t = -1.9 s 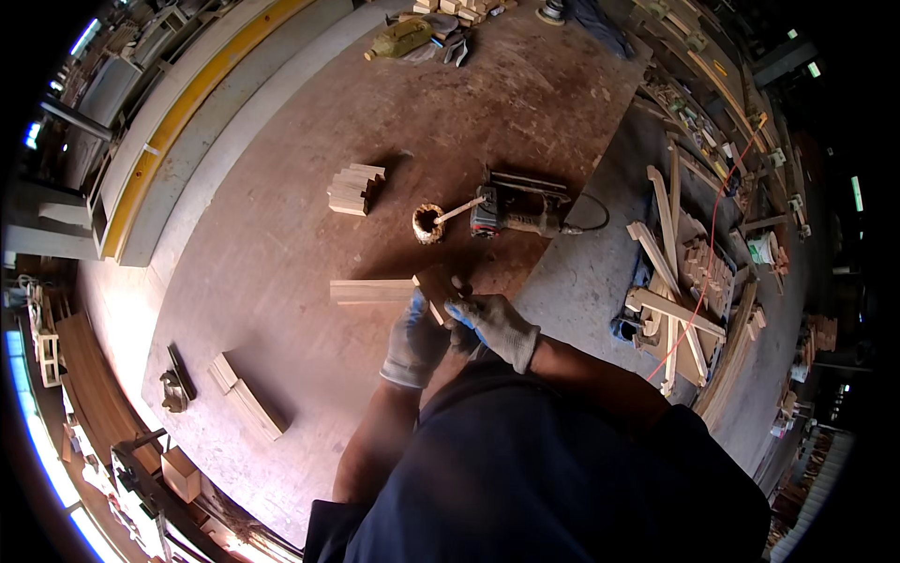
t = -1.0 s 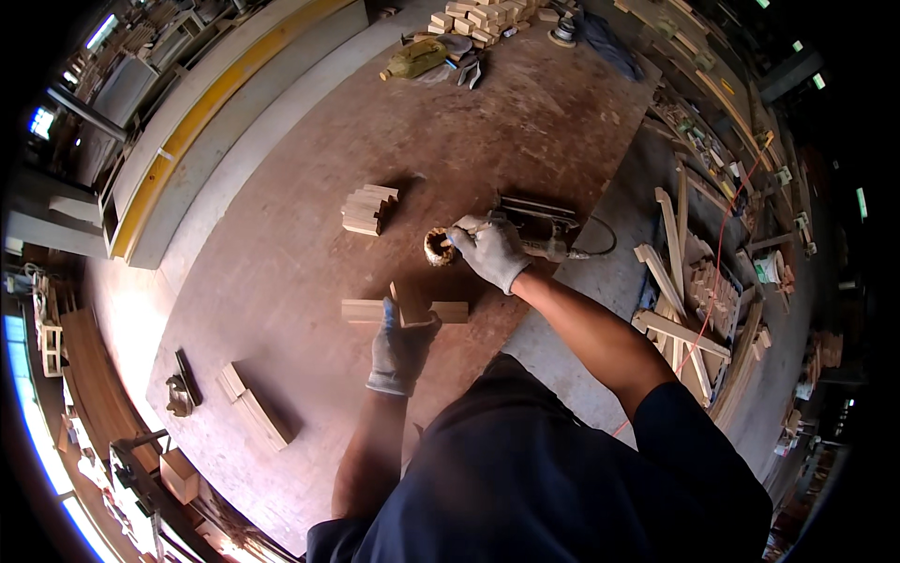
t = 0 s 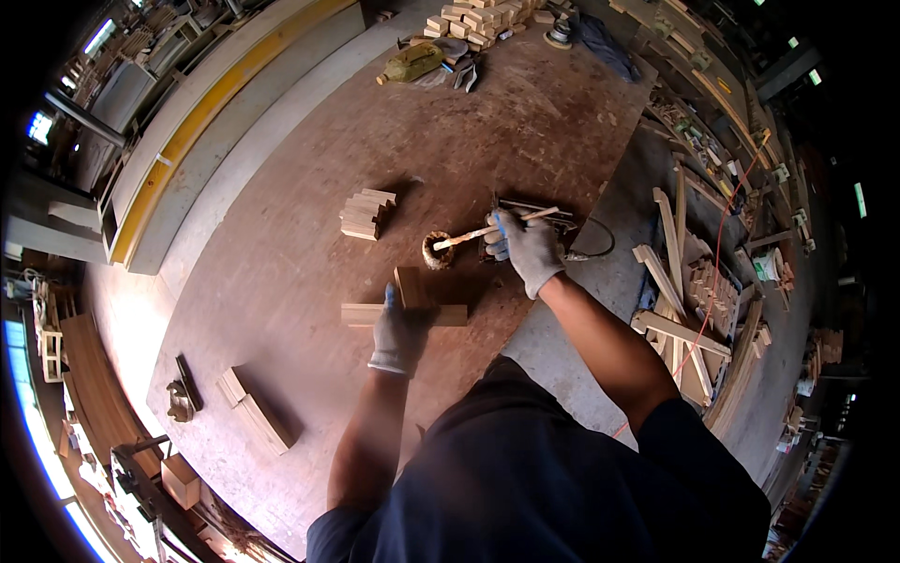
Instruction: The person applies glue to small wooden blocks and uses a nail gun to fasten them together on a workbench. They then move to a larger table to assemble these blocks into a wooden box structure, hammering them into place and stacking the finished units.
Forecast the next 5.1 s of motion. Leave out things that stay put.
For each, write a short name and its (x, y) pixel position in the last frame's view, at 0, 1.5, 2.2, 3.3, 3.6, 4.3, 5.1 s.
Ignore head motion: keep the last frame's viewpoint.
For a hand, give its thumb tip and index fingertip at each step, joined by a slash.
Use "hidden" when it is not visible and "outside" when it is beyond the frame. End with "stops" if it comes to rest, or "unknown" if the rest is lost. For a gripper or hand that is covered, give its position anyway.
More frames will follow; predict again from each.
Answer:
small wooden block: (409, 287) (428, 284) (423, 288) (418, 289) (418, 287) (415, 280) (415, 279)
wooden glue stick: (495, 228) (505, 285) (512, 271) (517, 271) (515, 277) (513, 302) (502, 292)
left hand: (391, 293)/(408, 285) (415, 286)/(425, 280) (397, 290)/(420, 282) (409, 290)/(425, 285) (413, 288)/(425, 280) (393, 282)/(415, 272) (406, 288)/(410, 274)
right hand: (498, 211)/(492, 224) (519, 266)/(503, 272) (528, 257)/(513, 260) (530, 265)/(517, 261) (524, 278)/(515, 273) (521, 303)/(512, 301) (507, 297)/(499, 290)

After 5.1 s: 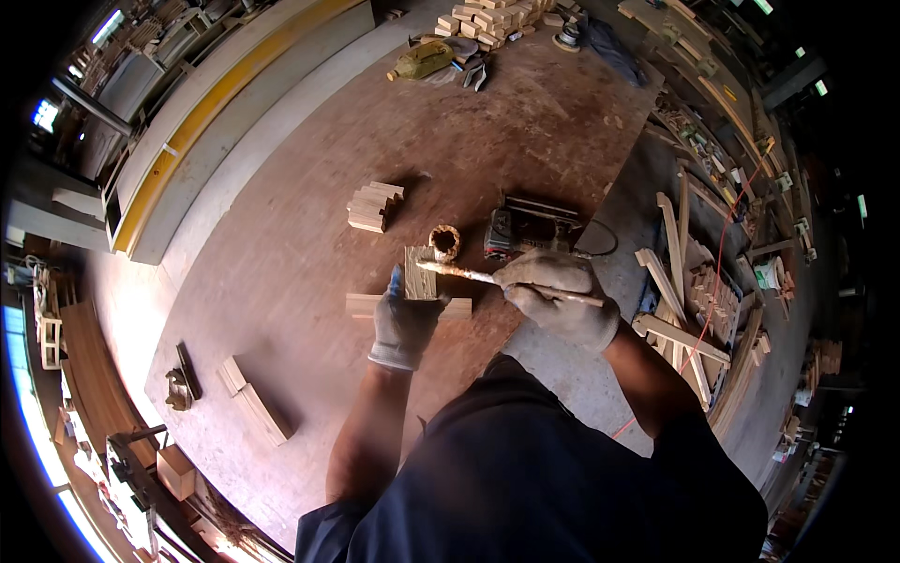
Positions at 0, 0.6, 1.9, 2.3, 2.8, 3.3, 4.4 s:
small wooden block: (420, 272) (424, 273) (409, 309) (400, 305) (414, 305) (420, 308) (413, 314)
wooden glue stick: (509, 281) (502, 304) (481, 212) stops
left hand: (412, 280)/(416, 267) (418, 280)/(422, 265) (399, 307)/(404, 288) (416, 313)/(414, 295) (432, 319)/(430, 308) (436, 323)/(434, 310) (423, 327)/(418, 324)
right hand: (514, 287)/(506, 280) (509, 314)/(497, 305) (454, 325)/(460, 296) (451, 314)/(452, 302) (448, 318)/(452, 305) (451, 324)/(451, 293) (457, 327)/(460, 297)

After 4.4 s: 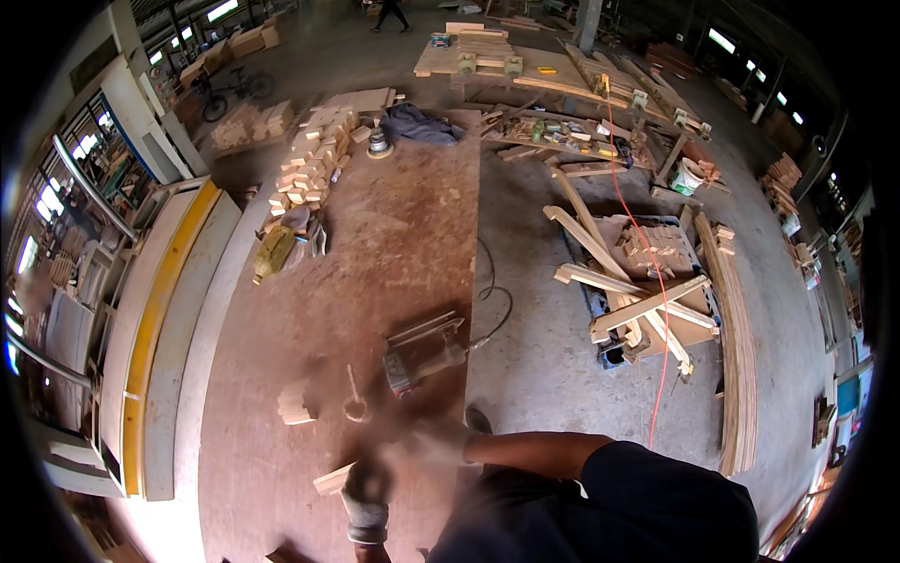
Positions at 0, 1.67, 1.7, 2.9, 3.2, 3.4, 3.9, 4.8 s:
left hand: (384, 479)/(376, 479) (383, 474)/(365, 453) (385, 473)/(368, 451) (398, 465)/(388, 441) stops
right hand: (424, 455)/(411, 431) (454, 455)/(436, 418) (454, 454)/(436, 418) (451, 456)/(434, 417) (451, 456)/(435, 418) (450, 456)/(434, 417) (451, 455)/(434, 418) (440, 457)/(432, 424)

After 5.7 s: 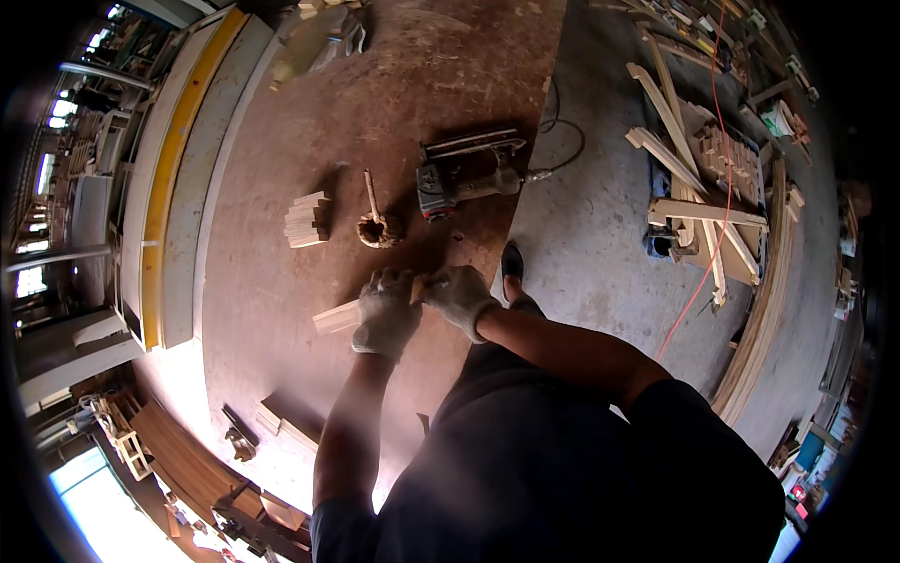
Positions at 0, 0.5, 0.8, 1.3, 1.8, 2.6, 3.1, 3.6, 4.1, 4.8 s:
pneumatic nail gun: (465, 176) (465, 176) (465, 176) (465, 176) (465, 176) (483, 205) (493, 265) (487, 274) stops
right hand: (422, 293)/(425, 294) (423, 288)/(425, 289) (425, 290)/(432, 288) (427, 288)/(440, 295) (455, 240)/(459, 223) (491, 207)/(488, 198) (493, 289)/(491, 273) (485, 293)/(484, 272) unknown

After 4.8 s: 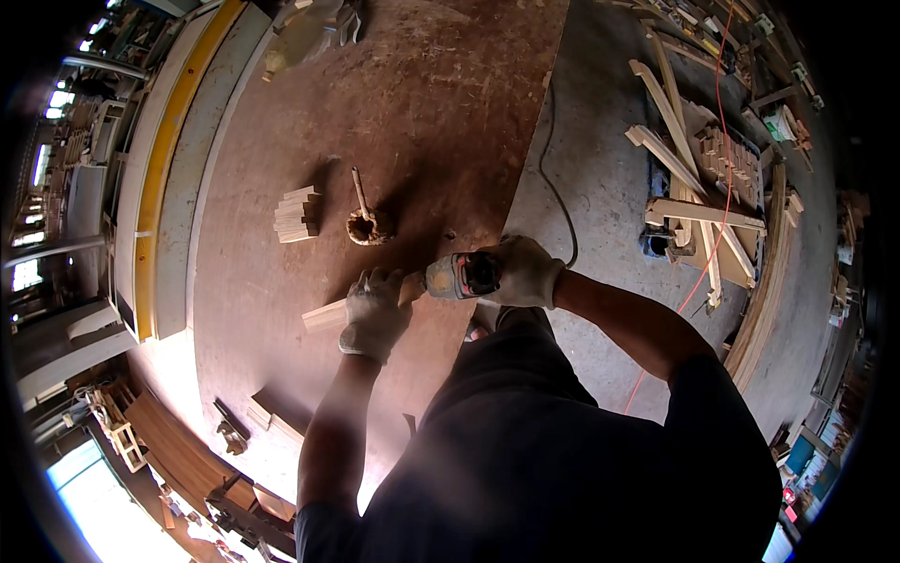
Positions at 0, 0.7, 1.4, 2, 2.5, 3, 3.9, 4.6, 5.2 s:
small wooden block: (411, 286) (414, 284) (419, 274) (419, 275) (420, 277) (423, 272) (416, 278) (421, 275) hidden
pneumatic nail gun: (474, 276) (488, 264) (368, 254) (322, 286) (333, 287) (314, 288) (320, 297) (320, 295) (479, 205)
long wooden strip: (363, 308) (364, 307) (387, 293) (386, 292) (386, 292) (389, 288) (384, 293) (388, 290) (373, 298)
left hand: (407, 296)/(399, 275) (410, 303)/(402, 269) (447, 263)/(433, 242) (438, 249)/(435, 235) (441, 250)/(437, 233) (444, 252)/(434, 226) (441, 257)/(426, 226) (447, 252)/(435, 227) (411, 276)/(411, 270)
right hand: (475, 292)/(472, 273) (491, 288)/(489, 267) (406, 267)/(395, 246) (356, 289)/(359, 274) (358, 288)/(366, 259) (343, 288)/(361, 261) (348, 294)/(365, 278) (347, 291)/(366, 271) (494, 224)/(510, 204)

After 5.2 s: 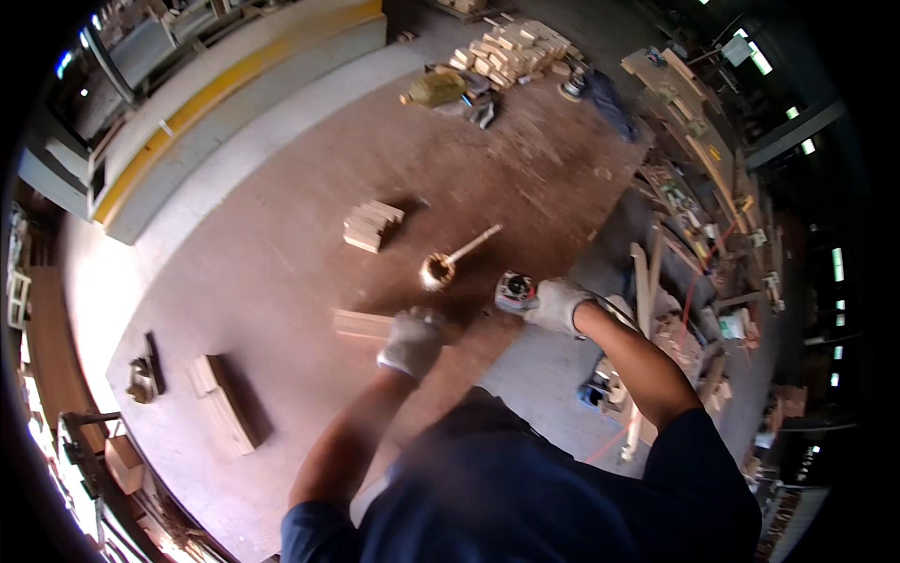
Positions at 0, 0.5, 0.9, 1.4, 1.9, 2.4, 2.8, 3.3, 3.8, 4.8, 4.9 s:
small wooden block: hidden hidden hidden (283, 372) hidden hidden hidden (252, 380) (229, 372) (218, 364) (218, 364)
pneumatic nail gun: (534, 297) (508, 267) stops
long wooden strip: (390, 332) (394, 334) (383, 339) (291, 414) (266, 408) (266, 411) (266, 414) (266, 416) (243, 403) (239, 400) (235, 395)
left hand: (435, 330)/(436, 325) (427, 331)/(430, 322) (415, 332)/(421, 315) (300, 382)/(287, 382) (288, 377)/(252, 365) unknown
right hand: (531, 316)/(543, 308) (502, 289)/(506, 261) (490, 354)/(494, 327) (484, 369)/(489, 337) (465, 362)/(480, 353) outside unknown

